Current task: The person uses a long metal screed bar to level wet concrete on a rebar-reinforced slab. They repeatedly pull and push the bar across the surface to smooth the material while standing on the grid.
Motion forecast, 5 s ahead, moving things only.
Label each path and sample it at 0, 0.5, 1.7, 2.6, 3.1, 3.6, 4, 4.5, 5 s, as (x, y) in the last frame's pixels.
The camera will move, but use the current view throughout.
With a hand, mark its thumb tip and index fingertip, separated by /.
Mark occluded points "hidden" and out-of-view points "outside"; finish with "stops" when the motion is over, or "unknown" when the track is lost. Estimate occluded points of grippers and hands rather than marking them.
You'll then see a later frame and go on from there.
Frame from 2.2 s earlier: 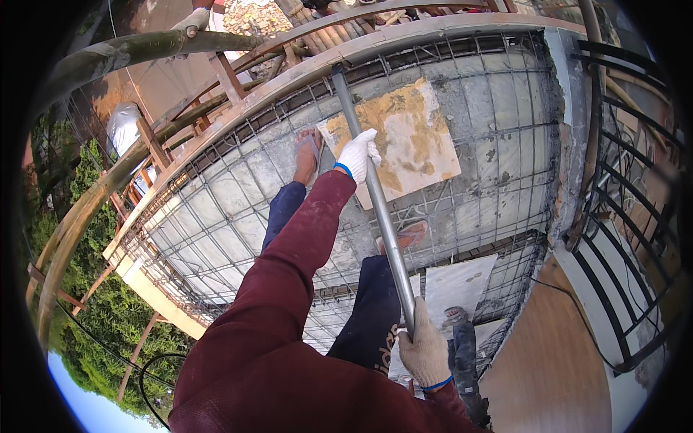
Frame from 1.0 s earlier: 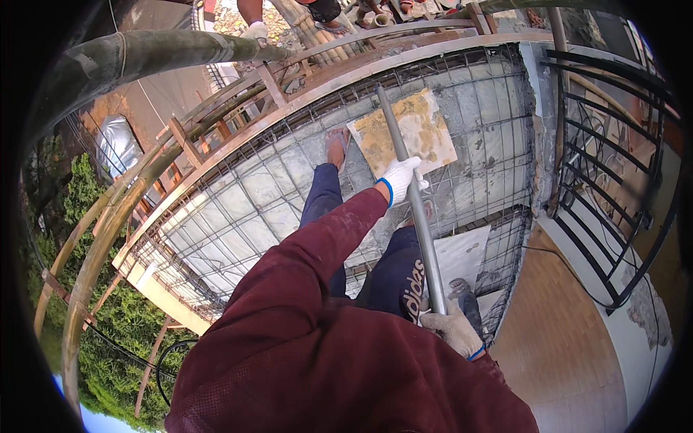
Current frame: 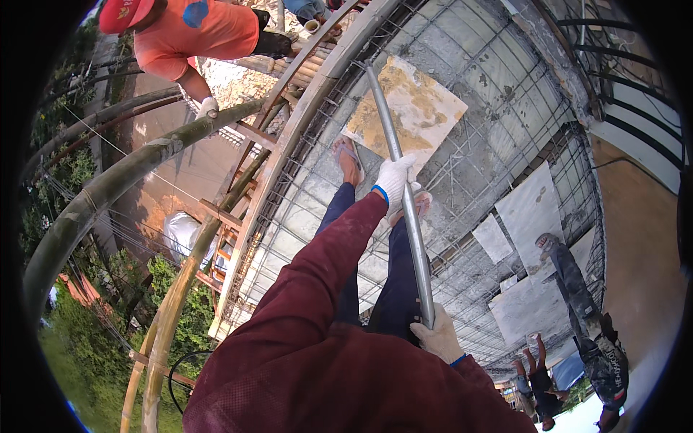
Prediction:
long silver metal bar: (405, 189) (583, 156) (409, 79) (406, 127) (410, 177) (398, 181) (392, 174) (422, 135) (383, 138)
left hand: (412, 156)/(410, 163) (555, 183)/(552, 161) (413, 89)/(415, 81) (403, 132)/(407, 120) (417, 207)/(418, 199) (394, 188)/(398, 184) (372, 154)/(377, 150) (362, 89)/(364, 91) (360, 94)/(361, 96)

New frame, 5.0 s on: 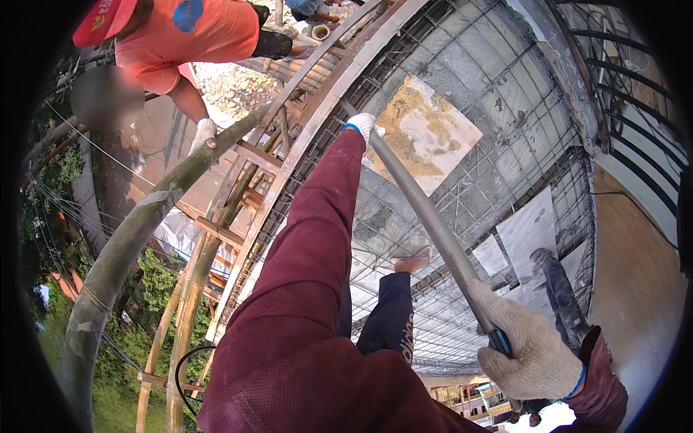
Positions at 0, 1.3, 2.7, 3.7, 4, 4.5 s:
long silver metal bar: (409, 189) (373, 194) (376, 202) (377, 181) (399, 212) (539, 333)
left hand: (373, 115)/(374, 117) (350, 116)/(332, 121) (355, 137)/(348, 141) (356, 133)/(343, 142) (383, 160)/(372, 163) (534, 331)/(533, 307)
right hand: (494, 354)/(479, 282) (420, 312)/(422, 285) (421, 326)/(427, 295) (425, 262)/(427, 254) (447, 312)/(450, 308) (613, 391)/(624, 384)

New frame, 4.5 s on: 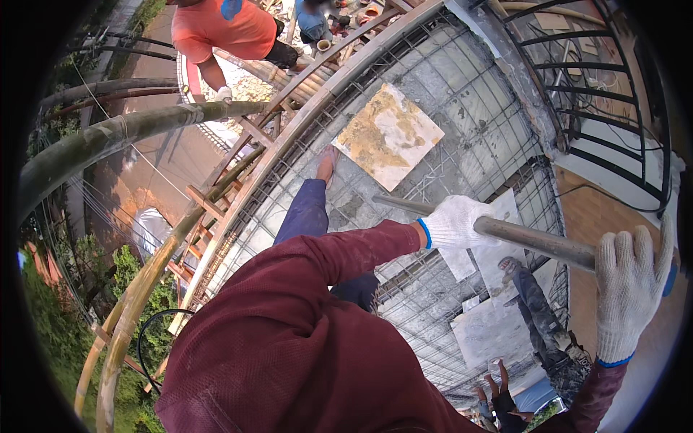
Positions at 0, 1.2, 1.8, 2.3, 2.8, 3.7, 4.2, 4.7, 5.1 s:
long silver metal bar: (487, 226) (435, 63) (357, 33) (361, 20) (366, 22) (389, 31) (387, 34) (370, 37) (444, 94)
left hand: (488, 246)/(483, 227) (402, 66)/(409, 72) (353, 33)/(354, 33) (346, 36)/(349, 36) (349, 47)/(351, 45) (365, 32)/(379, 34) (369, 42)/(377, 41) (355, 55)/(359, 52) (387, 100)/(394, 103)
right hand: (601, 273)/(605, 239) (588, 19)/(576, 6) outside outside outside outside outside outside (602, 91)/(591, 82)

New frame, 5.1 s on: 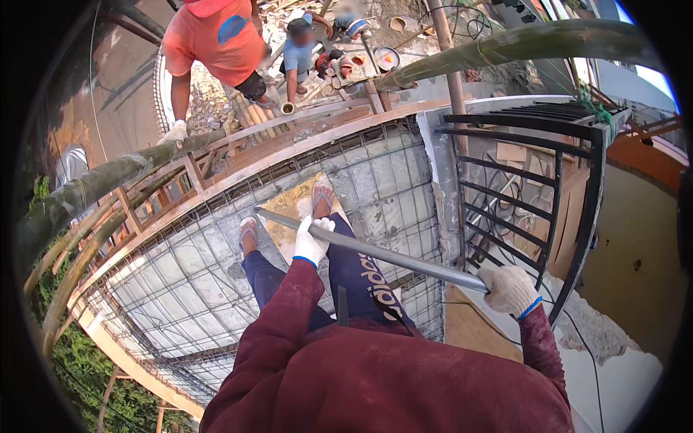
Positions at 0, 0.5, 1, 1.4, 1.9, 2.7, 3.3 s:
long silver metal bar: (357, 246) (414, 290) (450, 288) (457, 274) (487, 226) (495, 186) hidden
left hand: (313, 214)/(317, 221) (366, 218)/(351, 215) (225, 244)/(217, 245) (221, 285)/(220, 286) (221, 298)/(217, 298) (308, 362)/(302, 361) (391, 318)/(386, 314)
right hand: (491, 293)/(487, 282) (402, 392)/(402, 384) (389, 346)/(387, 345) (406, 319)/(402, 316) (450, 242)/(448, 244) (482, 190)/(481, 190) (597, 166)/(610, 155)

